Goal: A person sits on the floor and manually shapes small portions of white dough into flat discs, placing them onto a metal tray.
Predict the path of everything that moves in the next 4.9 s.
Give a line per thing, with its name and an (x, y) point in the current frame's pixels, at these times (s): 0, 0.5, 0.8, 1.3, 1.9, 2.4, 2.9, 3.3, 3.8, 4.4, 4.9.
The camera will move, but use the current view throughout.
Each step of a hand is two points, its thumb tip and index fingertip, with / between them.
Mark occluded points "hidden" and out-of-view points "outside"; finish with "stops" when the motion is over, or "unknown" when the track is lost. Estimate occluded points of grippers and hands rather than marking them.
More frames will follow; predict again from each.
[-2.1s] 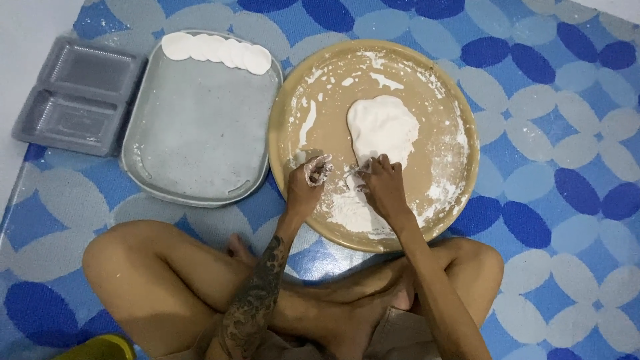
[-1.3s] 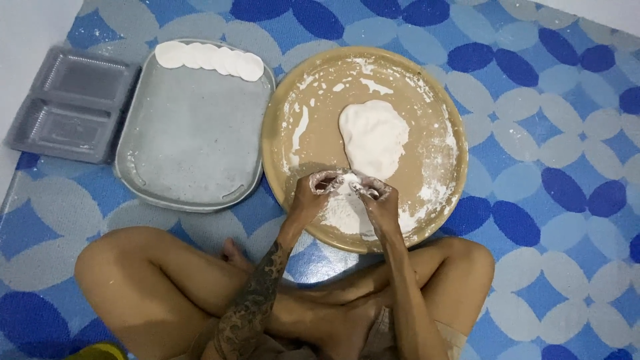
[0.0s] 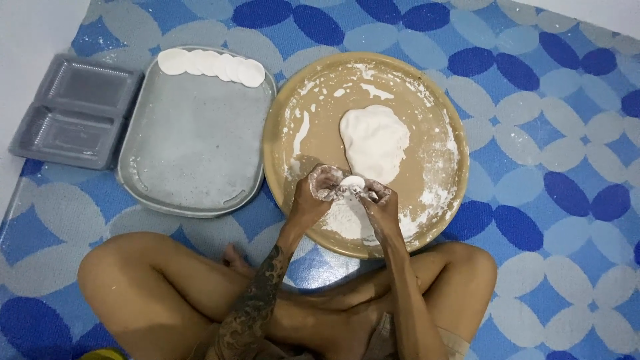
left hand: (337, 195)/(334, 175) (338, 193)/(333, 169) (340, 197)/(335, 166) (342, 191)/(332, 165) (336, 190)/(329, 163) (338, 190)/(332, 166) (331, 190)/(327, 167) (338, 187)/(332, 162) (339, 185)/(333, 166) (336, 187)/(328, 156) (346, 179)/(338, 153)
right hand: (354, 198)/(357, 190) (361, 200)/(363, 190) (361, 198)/(364, 190) (357, 187)/(361, 182) (361, 192)/(364, 181) (363, 191)/(364, 181) (356, 191)/(360, 185) (362, 190)/(364, 185) (359, 190)/(362, 177) (361, 187)/(361, 175) (367, 188)/(368, 173)

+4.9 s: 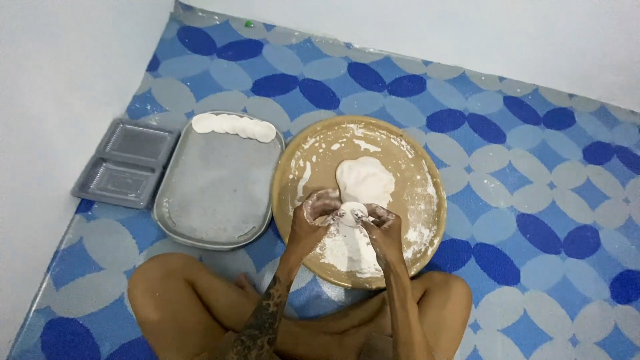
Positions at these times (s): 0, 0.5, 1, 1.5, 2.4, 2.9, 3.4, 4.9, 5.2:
flat white dough disc: (353, 213) (353, 212) (354, 211) (352, 212) (349, 211) (348, 209) (346, 210) (259, 151) (263, 146)
left hand: (339, 216)/(333, 194) (341, 216)/(334, 197) (341, 220)/(337, 190) (340, 214)/(341, 208) (337, 213)/(335, 197) (335, 215)/(335, 194) (330, 209)/(333, 191) (237, 131)/(239, 128) (226, 141)/(227, 135)
right hand: (359, 223)/(358, 210) (359, 223)/(360, 210) (362, 223)/(362, 210) (362, 225)/(361, 210) (360, 218)/(362, 205) (359, 220)/(360, 204) (359, 220)/(360, 203) (270, 153)/(274, 146) (280, 153)/(286, 147)

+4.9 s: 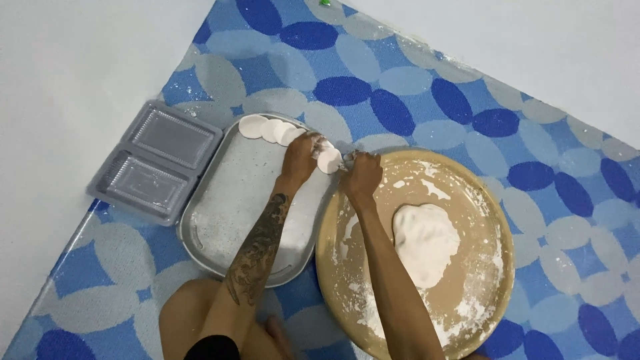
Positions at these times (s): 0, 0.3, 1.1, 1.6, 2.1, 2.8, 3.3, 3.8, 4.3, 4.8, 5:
flat white dough disc: (329, 160) (343, 157) stops
small white dough piece: hidden hidden hidden (463, 231) (467, 230) (480, 247) (476, 248) (466, 247) (482, 260) (465, 264) (458, 266)
left hand: (320, 146)/(321, 140) (308, 157)/(308, 150) (439, 253)/(446, 225) (437, 257)/(448, 225) (434, 258)/(450, 224) (431, 256)/(451, 226) (428, 255)/(448, 226) (430, 256)/(449, 226) (429, 258)/(448, 225) (418, 249)/(418, 221) (345, 243)/(349, 219)
right hand: (348, 172)/(353, 165) (363, 179)/(371, 173) (458, 236)/(461, 237) (461, 232)/(462, 226) (466, 234)/(462, 231) (479, 252)/(479, 245) (474, 260)/(474, 250) (455, 258)/(463, 247) (478, 263)/(479, 264) (476, 258)/(483, 259) (407, 253)/(415, 255)

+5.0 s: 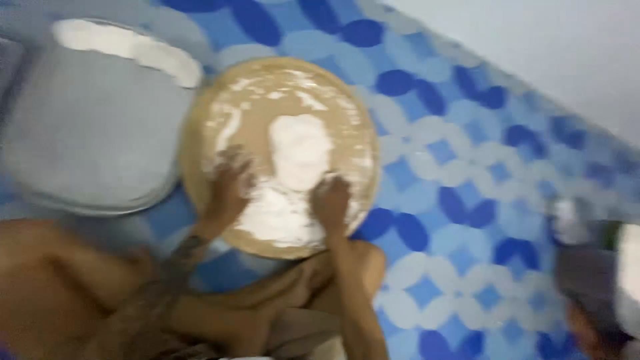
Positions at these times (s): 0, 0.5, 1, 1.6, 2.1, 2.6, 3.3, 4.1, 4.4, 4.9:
small white dough piece: (372, 181) (360, 188) (369, 188) (380, 187) (379, 194) (376, 193) (381, 199) (378, 199) (378, 204) (381, 197)
left hand: (255, 180)/(252, 155) (280, 196)/(281, 175) (315, 205)/(313, 185) (307, 208)/(307, 190) (304, 205)/(301, 189) (304, 206)/(303, 189) (303, 205)/(301, 186) (301, 205)/(298, 186) (304, 204)/(301, 186) (301, 201)/(297, 182)
right hand: (325, 180)/(333, 180) (356, 194)/(362, 189) (403, 176)/(402, 178) (389, 189)/(389, 188) (382, 199)/(381, 199) (381, 197)/(380, 195) (377, 204)/(383, 198) (374, 204)/(375, 200) (386, 208)/(381, 202) (376, 198)/(383, 195)

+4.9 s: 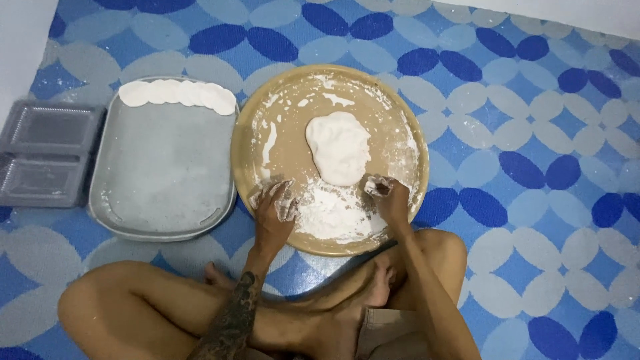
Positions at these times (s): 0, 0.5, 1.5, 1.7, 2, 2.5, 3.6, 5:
right hand: (368, 189)/(374, 185) (376, 188)/(371, 188) (372, 187)/(370, 188) (371, 195)/(374, 186) (362, 192)/(372, 186) (357, 197)/(369, 185) (369, 196)/(375, 186) (375, 199)/(376, 189)

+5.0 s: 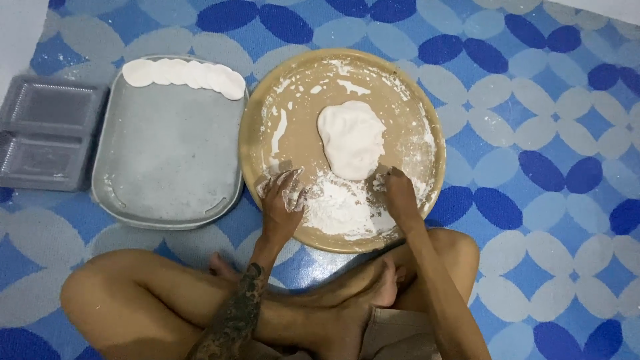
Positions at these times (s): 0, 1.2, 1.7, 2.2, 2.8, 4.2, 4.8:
small white dough piece: (382, 180) (389, 179) (386, 182) (382, 184) (366, 193) (356, 196) (382, 181)
left hand: (305, 191)/(298, 171) (300, 189)/(292, 170) (303, 190)/(296, 171) (358, 209)/(358, 191) (350, 212)/(353, 204) (345, 204)/(346, 199) (325, 196)/(320, 185)
right hand: (384, 194)/(385, 183) (380, 180)/(391, 175) (376, 193)/(384, 187) (380, 211)/(384, 174) (369, 217)/(367, 178) (359, 208)/(360, 184) (372, 197)/(384, 178)

